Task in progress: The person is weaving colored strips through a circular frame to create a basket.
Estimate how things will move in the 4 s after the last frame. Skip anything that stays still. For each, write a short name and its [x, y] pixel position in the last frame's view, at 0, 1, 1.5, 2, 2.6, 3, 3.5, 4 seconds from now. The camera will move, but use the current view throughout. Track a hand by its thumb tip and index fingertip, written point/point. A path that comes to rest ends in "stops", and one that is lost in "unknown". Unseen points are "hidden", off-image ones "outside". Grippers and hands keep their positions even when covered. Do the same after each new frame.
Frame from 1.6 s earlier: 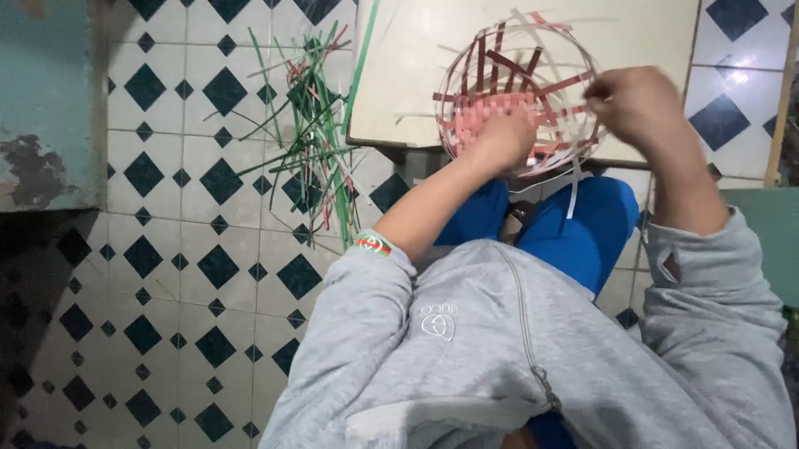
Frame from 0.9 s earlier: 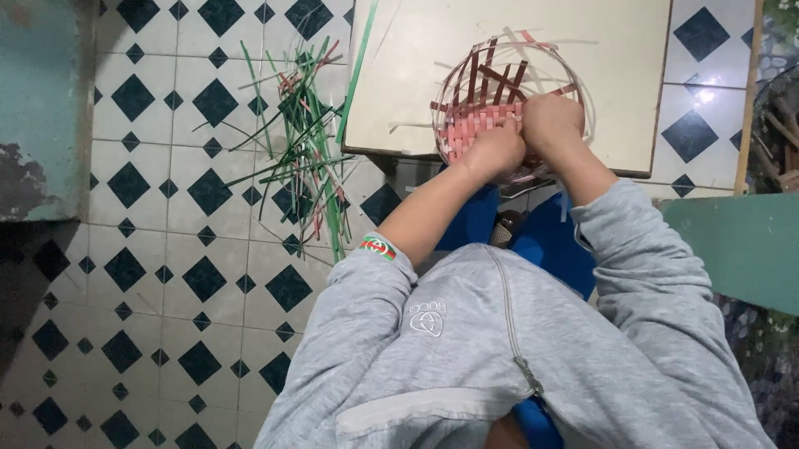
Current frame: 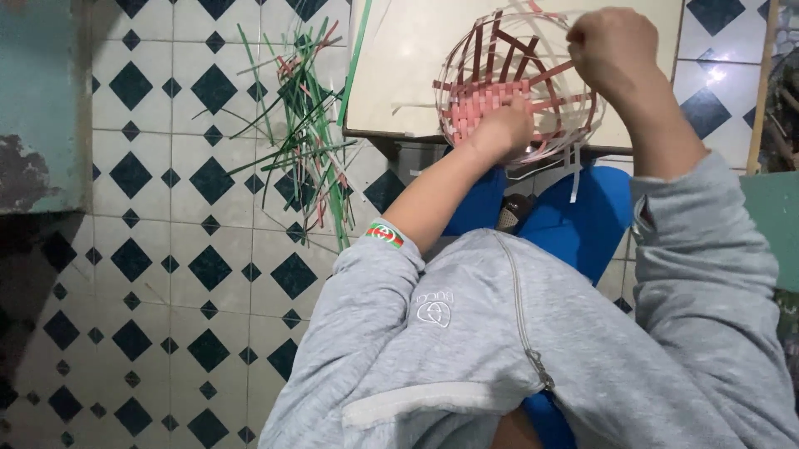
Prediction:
left hand: [500, 137]/[501, 131] [528, 139]/[515, 139] [503, 130]/[530, 97] [512, 130]/[532, 87] [514, 117]/[534, 95] [520, 133]/[539, 102] [517, 138]/[547, 96] [518, 135]/[543, 93]
right hand: [571, 41]/[570, 38] [492, 85]/[492, 77] [631, 139]/[627, 143] [564, 153]/[564, 140] [592, 120]/[580, 136] [564, 115]/[562, 105] [558, 113]/[545, 111] [550, 102]/[553, 101]

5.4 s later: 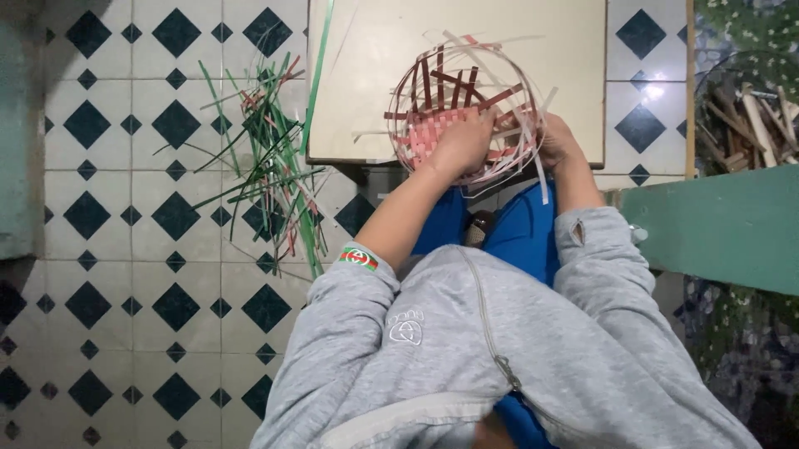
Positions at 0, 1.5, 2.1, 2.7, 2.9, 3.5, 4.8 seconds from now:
left hand: [478, 151]/[495, 113] [487, 154]/[492, 126] [484, 149]/[495, 129] [482, 155]/[497, 127] [483, 163]/[494, 130] [484, 170]/[495, 125] [478, 168]/[493, 125]
right hand: [514, 122]/[516, 119] [540, 159]/[552, 139] [539, 166]/[540, 161] [534, 155]/[541, 148] [540, 145]/[541, 146] [528, 140]/[530, 142] [519, 139]/[519, 142]

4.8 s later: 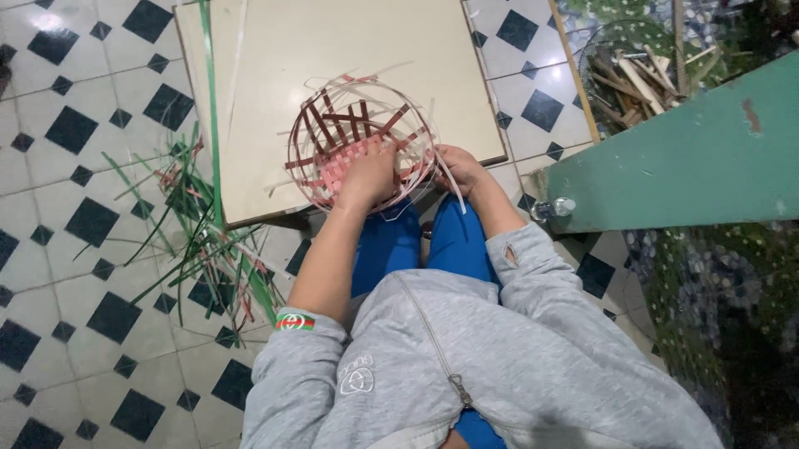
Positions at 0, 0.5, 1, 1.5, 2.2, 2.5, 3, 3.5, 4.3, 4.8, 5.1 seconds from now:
pink and maroon woven basket: [361, 147] [370, 144] [371, 141] [373, 142] [374, 142] [373, 145] [362, 144] [366, 143] [388, 142] [384, 164] [385, 163]
left hand: [392, 192]/[394, 148] [397, 189]/[399, 151] [395, 181]/[397, 149] [393, 179]/[395, 152] [389, 178]/[394, 153] [396, 177]/[402, 152] [386, 182]/[390, 140] [332, 187]/[288, 158] [328, 130]/[312, 86] [399, 213]/[398, 166] [379, 187]/[402, 158]
right hand: [423, 154]/[424, 156] [434, 147]/[436, 150] [428, 148]/[432, 150] [425, 160]/[425, 146] [431, 151]/[425, 135] [414, 131]/[411, 124] [401, 134]/[401, 126] [399, 140]/[387, 124] [414, 138]/[410, 135] [389, 152]/[401, 146] [404, 145]/[397, 132]

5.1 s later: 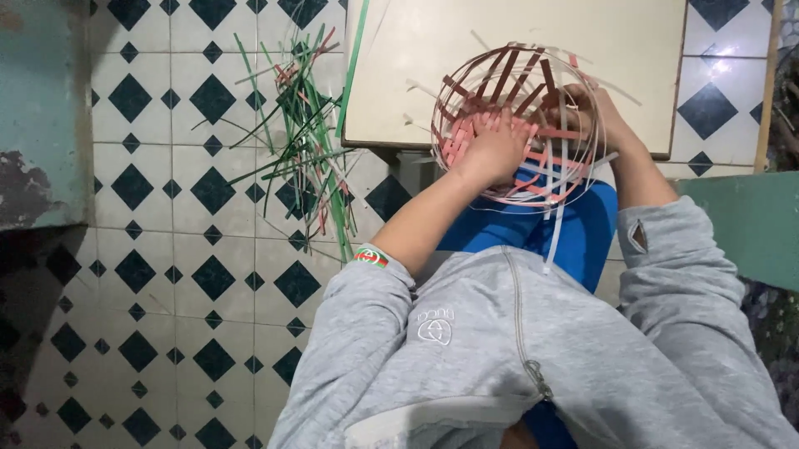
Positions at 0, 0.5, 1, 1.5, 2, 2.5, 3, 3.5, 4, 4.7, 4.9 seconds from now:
left hand: [498, 151]/[533, 125] [497, 158]/[530, 124] [512, 159]/[528, 88] [512, 164]/[524, 98] [506, 164]/[521, 95] [506, 158]/[526, 85] [506, 130]/[530, 80] [507, 124]/[532, 72] [519, 144]/[526, 76] [519, 144]/[526, 77] [521, 148]/[528, 83]
right hand: [549, 113]/[545, 96] [562, 100]/[552, 93] [566, 95]/[556, 77] [562, 95]/[556, 90] [562, 100]/[560, 93] [549, 98]/[549, 105] [567, 128]/[560, 115] [570, 109]/[565, 102] [548, 107]/[554, 81] [544, 101]/[554, 90] [537, 108]/[548, 98]

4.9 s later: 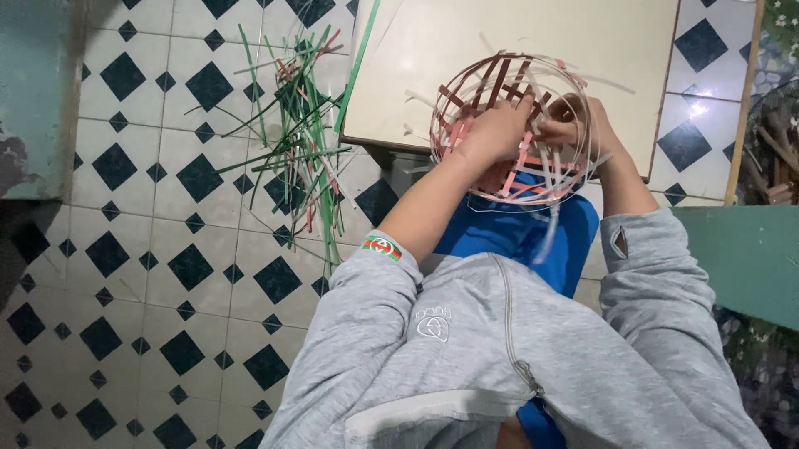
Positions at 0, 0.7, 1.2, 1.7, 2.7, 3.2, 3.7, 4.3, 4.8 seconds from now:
left hand: [516, 160]/[527, 98] [526, 138]/[524, 87] [529, 96]/[525, 80] [526, 93]/[528, 88] [521, 90]/[522, 90] [512, 87]/[515, 71] [502, 78]/[508, 89] [497, 85]/[503, 82] [503, 91]/[503, 77]
right hand: [535, 122]/[546, 114] [547, 113]/[556, 126] [564, 120]/[555, 118] [564, 122]/[562, 120] [568, 119]/[563, 110] [557, 115]/[551, 106] [556, 92]/[552, 87] [566, 93]/[561, 96] [556, 203]/[569, 185]

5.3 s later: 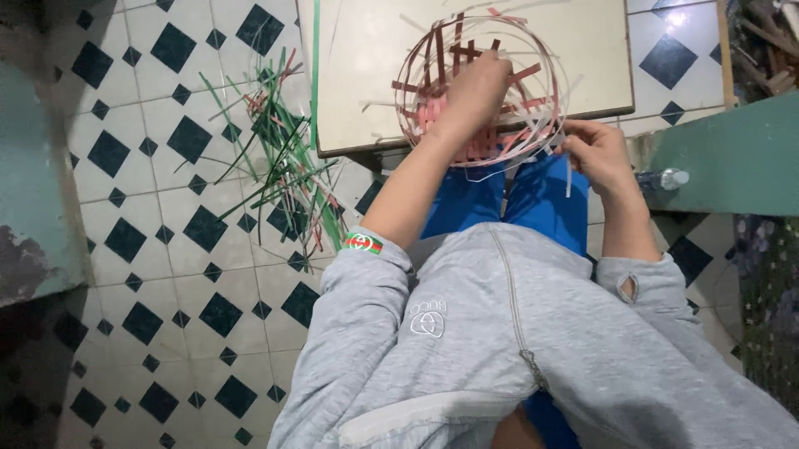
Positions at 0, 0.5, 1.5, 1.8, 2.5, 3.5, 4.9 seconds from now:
left hand: [490, 83]/[500, 92] [505, 123]/[501, 100] [500, 142]/[509, 108] [504, 146]/[512, 107] [505, 141]/[514, 103] [506, 127]/[512, 112] [490, 116]/[515, 64]
right hand: [562, 142]/[553, 124] [560, 130]/[557, 115] [541, 122]/[543, 103] [540, 117]/[548, 104] [552, 134]/[551, 117] [567, 128]/[559, 118] [548, 74]/[542, 75]

